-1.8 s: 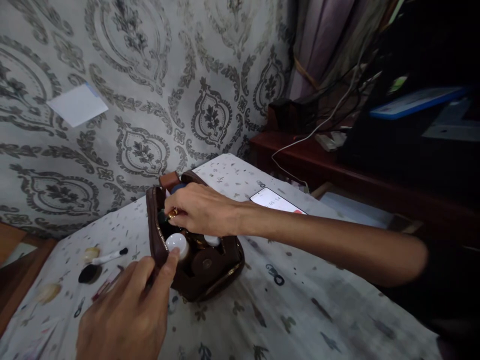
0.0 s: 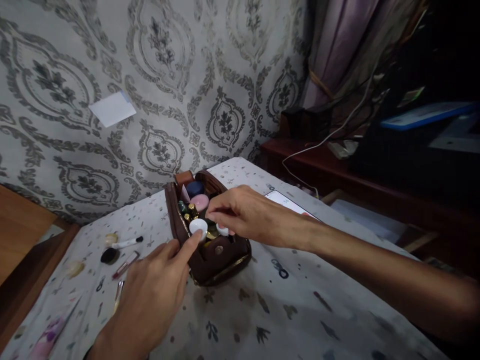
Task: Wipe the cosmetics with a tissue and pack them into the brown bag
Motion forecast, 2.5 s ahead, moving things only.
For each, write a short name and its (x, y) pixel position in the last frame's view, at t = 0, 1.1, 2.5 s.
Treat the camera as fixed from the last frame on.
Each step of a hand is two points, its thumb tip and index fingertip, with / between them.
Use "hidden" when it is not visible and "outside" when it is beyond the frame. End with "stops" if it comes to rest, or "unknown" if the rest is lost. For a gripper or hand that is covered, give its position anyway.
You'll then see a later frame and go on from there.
white tissue: hidden (149, 339) (144, 315)
pink lip gloss tube with silver cap: (126, 265) (126, 265) (163, 280)
left hand: (177, 258)/(200, 232) (143, 347)/(150, 340) (141, 317)/(148, 292)
right hand: (214, 214)/(223, 231) (116, 354)/(140, 359) (141, 311)/(140, 297)

